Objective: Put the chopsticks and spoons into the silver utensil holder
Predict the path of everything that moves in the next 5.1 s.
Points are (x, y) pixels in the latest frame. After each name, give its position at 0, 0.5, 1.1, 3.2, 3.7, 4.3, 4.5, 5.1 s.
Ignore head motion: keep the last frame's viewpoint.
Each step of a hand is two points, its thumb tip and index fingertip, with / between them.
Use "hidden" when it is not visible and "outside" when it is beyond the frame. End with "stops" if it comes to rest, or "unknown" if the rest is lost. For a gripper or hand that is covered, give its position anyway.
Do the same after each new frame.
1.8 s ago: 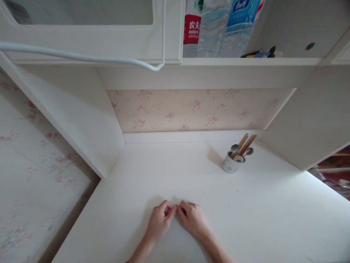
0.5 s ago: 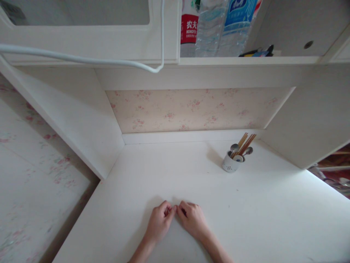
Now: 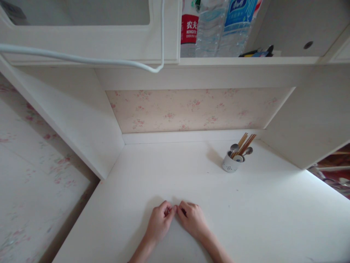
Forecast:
silver utensil holder: (231, 163) (231, 163) (231, 163) (224, 164) (179, 224) (172, 222) stops
bunch of chopsticks and spoons: (242, 147) (242, 147) (242, 147) (231, 148) (169, 186) (159, 187) (156, 190) (156, 190)
left hand: (175, 207)/(172, 216) (175, 208)/(172, 216) (175, 207)/(173, 216) (169, 199)/(165, 208) (158, 174)/(163, 168) (159, 176)/(163, 174) (160, 177)/(164, 179) (162, 177)/(167, 178)
right hand: (178, 206)/(181, 214) (178, 206)/(181, 214) (178, 206)/(180, 214) (216, 164)/(227, 163) (177, 224)/(177, 210) (173, 218)/(170, 215) (173, 220)/(168, 221) (174, 219)/(168, 219)

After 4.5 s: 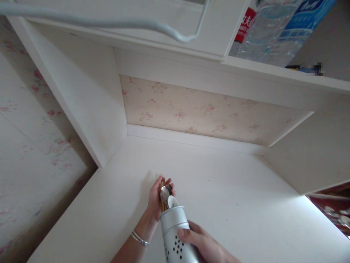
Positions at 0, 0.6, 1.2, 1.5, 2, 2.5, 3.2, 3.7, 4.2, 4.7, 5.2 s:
silver utensil holder: (178, 236) (179, 235) (174, 238) (173, 239) (176, 242) (178, 246) (177, 244) (198, 250) (208, 217) (210, 215) (208, 213)
bunch of chopsticks and spoons: (167, 195) (167, 196) (169, 197) (164, 196) (167, 196) (168, 197) (163, 196) (151, 189) (139, 168) (145, 152) (147, 148)
left hand: (164, 177)/(168, 180) (166, 178)/(171, 180) (169, 179)/(171, 177) (165, 178)/(162, 176) (169, 182)/(165, 175) (170, 187)/(166, 176) (167, 184)/(164, 177) (153, 168)/(149, 161) (149, 152)/(150, 144) (148, 146)/(148, 142) (148, 145)/(149, 143)
right hand: (180, 231)/(171, 228) (182, 230)/(171, 226) (178, 239)/(167, 225) (176, 240)/(166, 227) (179, 245)/(168, 229) (181, 250)/(168, 229) (178, 253)/(166, 230) outside/(185, 236) (210, 216)/(198, 208) stops

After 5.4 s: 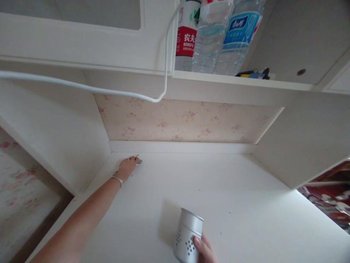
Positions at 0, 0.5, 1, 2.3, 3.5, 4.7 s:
silver utensil holder: (188, 236) (188, 237) (189, 237) (160, 161) stops
bunch of chopsticks and spoons: (132, 169) (129, 177) (129, 176) (124, 178) stops
left hand: (138, 164)/(138, 161) (136, 158)/(136, 156) (130, 159)/(129, 155) (121, 239)/(121, 240) (165, 229)/(152, 240) (163, 230)/(151, 241)
right hand: (196, 237)/(186, 228) (196, 236)/(185, 226) (195, 235)/(185, 225) (157, 169)/(167, 155) (170, 230)/(168, 229) (171, 231)/(168, 232)

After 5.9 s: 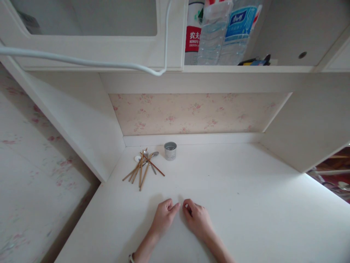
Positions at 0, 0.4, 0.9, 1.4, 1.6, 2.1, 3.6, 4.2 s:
silver utensil holder: (171, 151) (171, 151) (171, 151) (171, 151) (171, 151) (171, 151) (178, 167) (190, 189)
bunch of chopsticks and spoons: (142, 165) (142, 165) (145, 165) (145, 186) (144, 201) stops
wooden chopstick: (154, 166) (154, 166) (156, 167) (156, 191) (158, 215) (157, 215) (156, 212) (156, 212)
left hand: (179, 204)/(170, 211) (163, 172)/(161, 171) (157, 159)/(154, 154) (155, 179)/(157, 170) (157, 195)/(159, 184) (161, 194)/(161, 184) (171, 248)/(175, 248) (160, 225)/(160, 219)
right hand: (186, 206)/(184, 208) (185, 206)/(183, 208) (185, 203)/(182, 203) (185, 203)/(182, 204) (184, 203)/(182, 204) (179, 195)/(177, 190) (184, 168)/(184, 166) (196, 197)/(194, 194)

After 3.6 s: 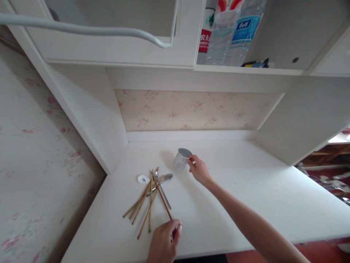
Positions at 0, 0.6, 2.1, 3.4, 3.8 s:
silver utensil holder: (182, 159) (194, 178) stops
wooden chopstick: (163, 199) (163, 199) (164, 179) (191, 163) (193, 162)
left hand: (179, 228)/(183, 228) (169, 208)/(168, 205) (167, 177)/(162, 171) (194, 163)/(192, 165) (195, 164)/(193, 165)
right hand: (189, 160)/(187, 159) (201, 185)/(198, 182) (206, 194)/(204, 190) (206, 193)/(202, 194) (206, 194)/(202, 195)

